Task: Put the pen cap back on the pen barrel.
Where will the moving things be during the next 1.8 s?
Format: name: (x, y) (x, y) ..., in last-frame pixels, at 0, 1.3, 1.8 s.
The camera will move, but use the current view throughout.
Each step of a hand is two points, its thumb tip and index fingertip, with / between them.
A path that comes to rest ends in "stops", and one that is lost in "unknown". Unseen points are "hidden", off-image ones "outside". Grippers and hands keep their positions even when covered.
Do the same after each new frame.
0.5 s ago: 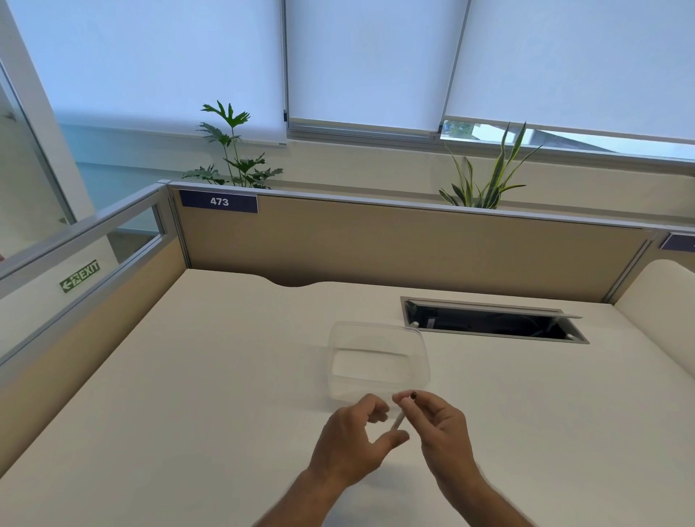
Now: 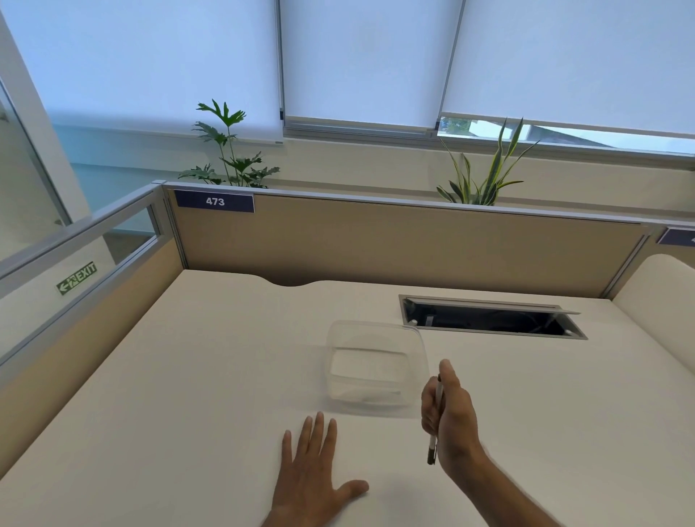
white pen with black cap: (435, 422) (391, 407) (395, 468)
right hand: (438, 365)/(431, 409) (389, 413)/(381, 405) (407, 492)/(394, 504)

